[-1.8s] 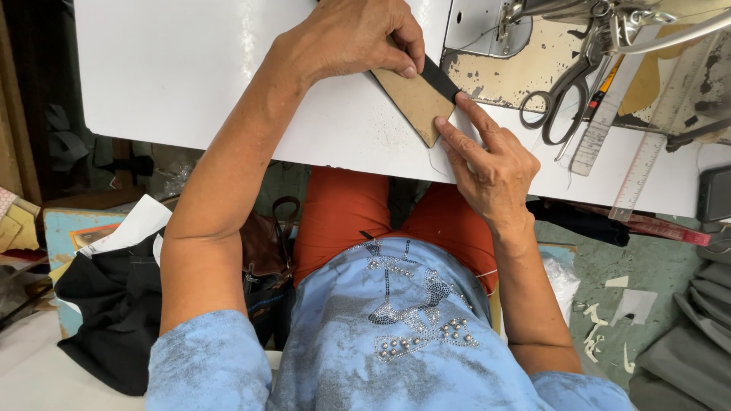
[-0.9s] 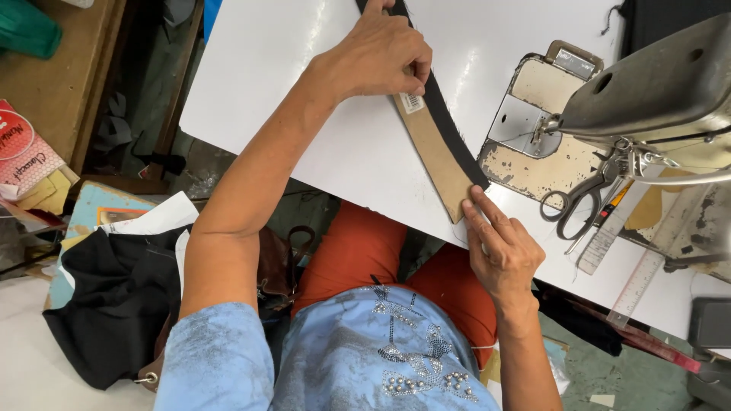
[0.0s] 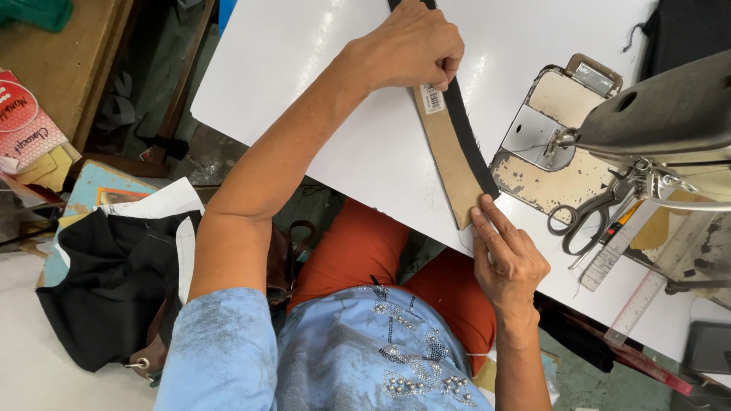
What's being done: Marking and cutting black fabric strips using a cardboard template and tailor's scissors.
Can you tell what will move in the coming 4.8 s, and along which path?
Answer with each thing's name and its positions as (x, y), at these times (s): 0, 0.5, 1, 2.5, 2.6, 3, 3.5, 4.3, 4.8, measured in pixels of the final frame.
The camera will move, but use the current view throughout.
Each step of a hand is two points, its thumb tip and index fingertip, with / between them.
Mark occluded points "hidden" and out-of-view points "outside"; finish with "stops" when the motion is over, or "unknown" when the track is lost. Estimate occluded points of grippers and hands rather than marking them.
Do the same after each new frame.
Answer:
curved brown cardboard template: (435, 120) (441, 119) (443, 120) (449, 128) (451, 133) (455, 136) (458, 142) stops
curved black fabric strip: (452, 96) (458, 94) (461, 96) (465, 111) (467, 117) stops
left hand: (437, 84)/(437, 82) (439, 76)/(439, 79) (447, 102)/(436, 93) (438, 62)/(453, 87) unknown
right hand: (481, 219)/(474, 212) (478, 219)/(474, 211) (479, 220)/(475, 211) (496, 230)/(477, 213) (503, 236)/(478, 211) (505, 240)/(480, 212) (466, 230)/(484, 209) (461, 227)/(494, 202) (462, 224)/(492, 200)

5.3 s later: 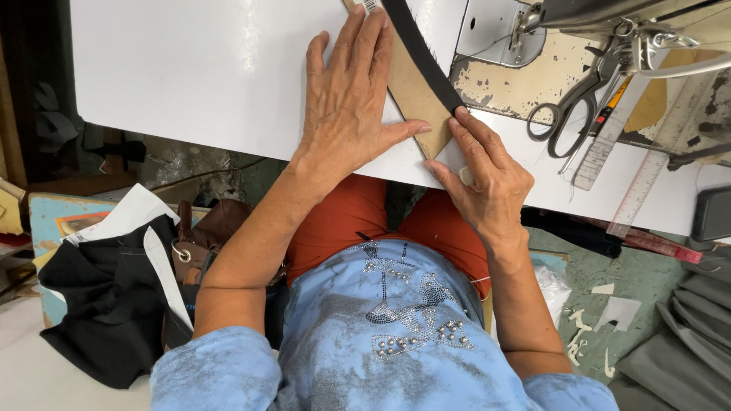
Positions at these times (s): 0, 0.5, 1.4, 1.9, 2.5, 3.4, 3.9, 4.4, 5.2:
curved brown cardboard template: (397, 59) (363, 47) (356, 39) (360, 42) (365, 51) (358, 47) (366, 55) (369, 56) (358, 49)
curved black fabric strip: (404, 25) outside stops
white tailor's chalk: (466, 175) (482, 136) (404, 81) outside (452, 115) (398, 79) (475, 150) (456, 152) (379, 40)
left hand: (428, 125)/(387, 26) (413, 152)/(374, 53) (411, 159)/(374, 64) (418, 154)/(367, 78) (421, 157)/(375, 53) (419, 154)/(373, 67) (418, 154)/(374, 54) (418, 153)/(377, 57) (407, 158)/(373, 87)
right hand: (427, 158)/(454, 123) (478, 144)/(478, 119) (405, 88)/(404, 67) outside/(381, 16) (444, 112)/(433, 97) (401, 78)/(390, 77) (468, 151)/(471, 144) (454, 154)/(452, 145) (378, 34)/(367, 21)

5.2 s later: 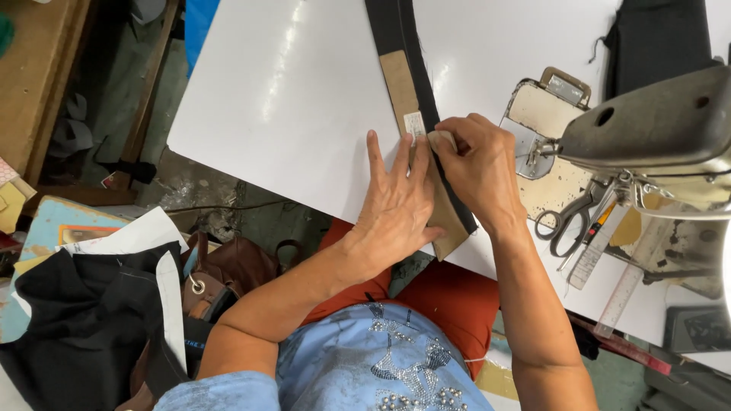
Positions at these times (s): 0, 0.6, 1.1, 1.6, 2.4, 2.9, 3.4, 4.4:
curved brown cardboard template: (418, 143) (416, 139) (421, 154) (422, 151) (457, 299) (636, 243) (635, 216) (648, 214)
curved black fabric strip: (425, 97) (425, 97) (425, 97) (425, 97) (425, 97) (426, 118) (427, 139) (457, 162)
white tailor's chalk: (441, 142) (485, 239) (458, 284) (464, 278) (533, 378) (581, 354) (624, 276) (639, 230)
left hand: (442, 235)/(424, 173) (446, 234)/(427, 159) (417, 118)/(408, 54) (417, 87)/(398, 67) unknown
right hand: (440, 137)/(434, 127) (486, 219)/(481, 219) (447, 261)/(451, 238) (444, 259)/(466, 223) (517, 356)/(513, 351) (583, 323)/(591, 333) (647, 248)/(652, 252) (483, 195)/(500, 168)

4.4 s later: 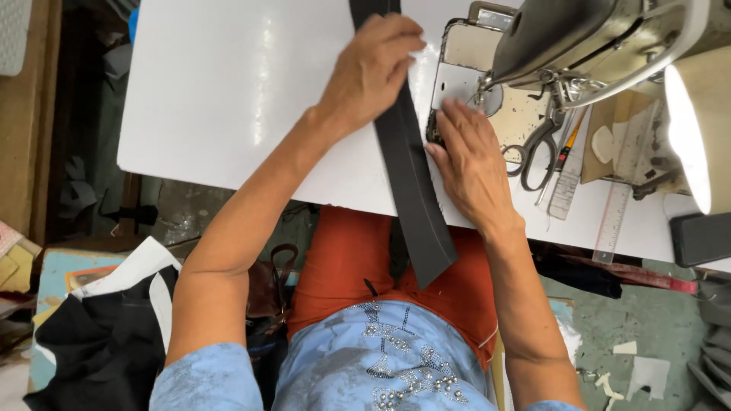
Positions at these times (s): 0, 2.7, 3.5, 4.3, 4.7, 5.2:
curved black fabric strip: (396, 120) (402, 152) (438, 204) (474, 199) stops
left hand: (409, 54)/(423, 46) (387, 21)/outside (447, 140)/(444, 129) (476, 142)/(477, 104) (477, 140)/(482, 102) (478, 138)/(485, 109)

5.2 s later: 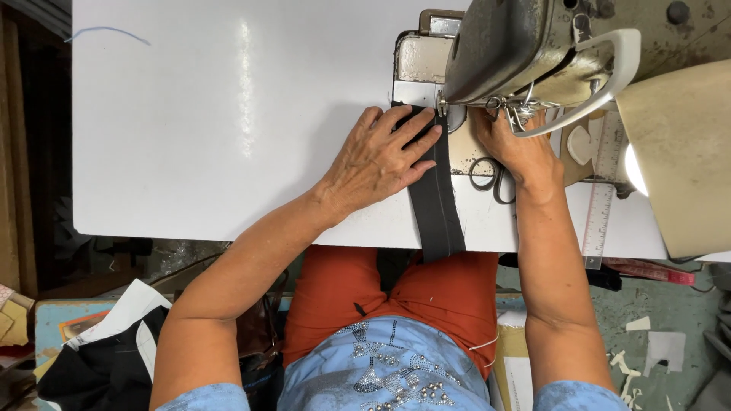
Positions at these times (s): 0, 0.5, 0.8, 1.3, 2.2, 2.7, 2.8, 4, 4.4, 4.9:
curved black fabric strip: (440, 228) (441, 223) (439, 221) (438, 219) (436, 215) (435, 218) (436, 222) (434, 217) (432, 201) (428, 175)
left hand: (434, 161)/(438, 130) (436, 158)/(441, 131) (435, 156)/(441, 129) (435, 155)/(440, 128) (434, 150)/(437, 127) (433, 152)/(431, 106) (433, 157)/(428, 100) (432, 188)/(419, 146) (428, 176)/(419, 127) (427, 152)/(419, 100)
right hand: (473, 112)/(480, 112) (471, 107)/(480, 107) (474, 103)/(483, 101) (482, 101)/(489, 96) (475, 95)/(476, 90) (480, 101)/(481, 94) (475, 123)/(481, 111) (438, 224)/(436, 197) (438, 218)/(437, 186) (430, 198)/(435, 162)

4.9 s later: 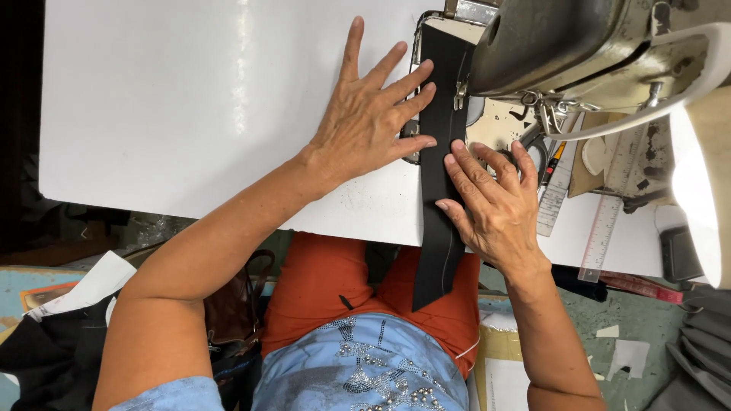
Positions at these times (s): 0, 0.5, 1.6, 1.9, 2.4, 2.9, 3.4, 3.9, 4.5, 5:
curved black fabric strip: (437, 171) (437, 147) (440, 165) (441, 170) (440, 154) (445, 134) (450, 104) (448, 71) (455, 59) (452, 64)
left hand: (437, 146)/(436, 88) (436, 118)/(454, 50) (430, 186)/(444, 119) (432, 190)/(439, 132) (435, 190)/(432, 140) (436, 174)/(437, 119) (435, 147)/(447, 84) (440, 121)/(454, 50) (451, 139)/(462, 77) (435, 189)/(437, 123)
right hand: (437, 196)/(447, 158) (436, 171)/(447, 135) (431, 282)/(421, 280) (437, 300)/(429, 298) (437, 298)/(428, 294) (435, 277)/(428, 275) (432, 247)/(426, 246) (443, 222)/(432, 219) (438, 216)/(428, 208) (442, 244)/(434, 234)

